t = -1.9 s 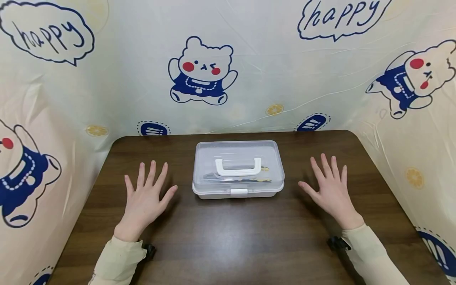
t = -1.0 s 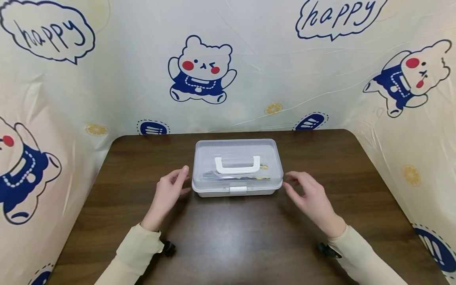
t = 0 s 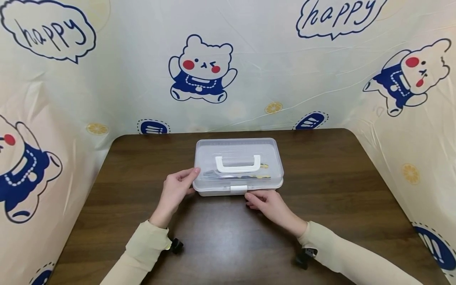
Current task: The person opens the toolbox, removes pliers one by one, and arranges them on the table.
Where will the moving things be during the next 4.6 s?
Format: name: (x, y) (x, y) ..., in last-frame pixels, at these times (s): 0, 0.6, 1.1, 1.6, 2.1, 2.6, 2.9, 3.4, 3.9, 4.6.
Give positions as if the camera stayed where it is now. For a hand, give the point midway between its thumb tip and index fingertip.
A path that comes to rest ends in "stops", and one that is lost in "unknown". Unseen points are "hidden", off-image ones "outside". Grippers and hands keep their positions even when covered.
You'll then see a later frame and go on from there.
left hand: (191, 169) (191, 169) (191, 169) (191, 170) (191, 169) (190, 170) (190, 170) (189, 172) (191, 177) (191, 180)
right hand: (239, 197) (236, 192) (236, 196) (238, 202) (240, 206) (237, 203) (237, 202) (253, 204) (278, 190) (271, 175)

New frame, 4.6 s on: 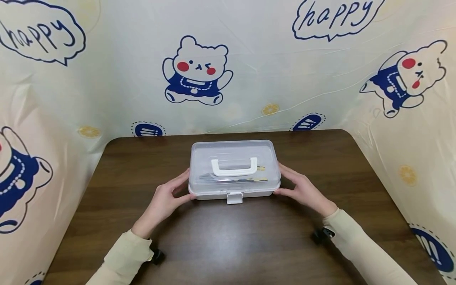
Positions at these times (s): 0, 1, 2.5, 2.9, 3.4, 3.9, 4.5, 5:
left hand: (187, 183) (181, 157) (185, 146) (187, 150) (188, 151) (184, 162) (185, 183) (185, 186)
right hand: (268, 178) (275, 155) (265, 139) (261, 145) (262, 146) (265, 147) (269, 141) (250, 132)

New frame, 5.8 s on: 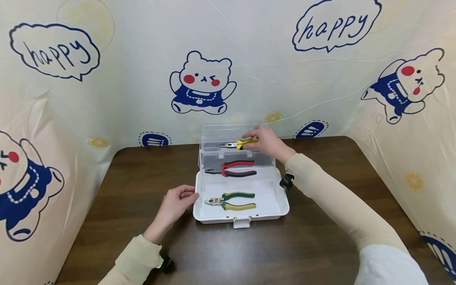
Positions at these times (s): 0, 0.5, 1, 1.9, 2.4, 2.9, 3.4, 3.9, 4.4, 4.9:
yellow and black needle-nose pliers: (242, 144) (244, 144) (245, 141) (273, 135) (307, 144) (336, 154) (353, 166) (356, 170) stops
right hand: (237, 143) (237, 145) (238, 142) (267, 137) (302, 145) (330, 157) (348, 166) (352, 171) stops

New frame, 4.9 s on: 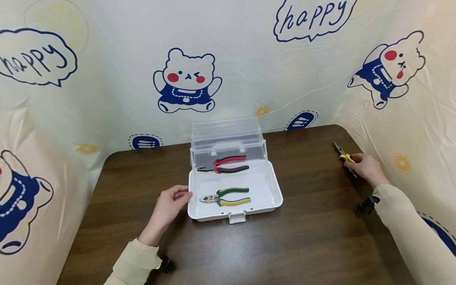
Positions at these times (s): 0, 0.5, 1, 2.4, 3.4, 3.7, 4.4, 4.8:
right hand: (344, 160) (336, 152) (318, 147) (267, 150) (238, 155) (231, 160) (223, 166) (222, 166)

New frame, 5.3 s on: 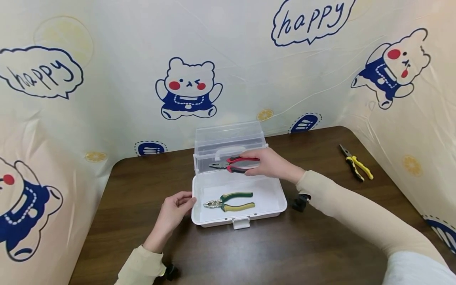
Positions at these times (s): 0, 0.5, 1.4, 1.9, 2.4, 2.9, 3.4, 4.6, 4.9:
red and black pliers: (237, 165) (268, 158) (316, 160) (324, 161) stops
right hand: (236, 167) (268, 160) (313, 163) (322, 165) (321, 166) (321, 167) (315, 159) (271, 172) (259, 184)

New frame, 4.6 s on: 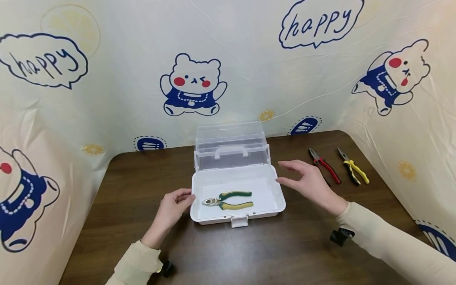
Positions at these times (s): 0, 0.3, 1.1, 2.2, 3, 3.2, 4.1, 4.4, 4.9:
green and yellow pliers: (227, 200) (227, 200) (228, 200) (229, 200) (238, 195) (245, 194) (290, 174) (304, 167) (302, 166)
right hand: (272, 172) (260, 183) (232, 201) (230, 199) (243, 196) (250, 194) (296, 178) (307, 172) (303, 171)

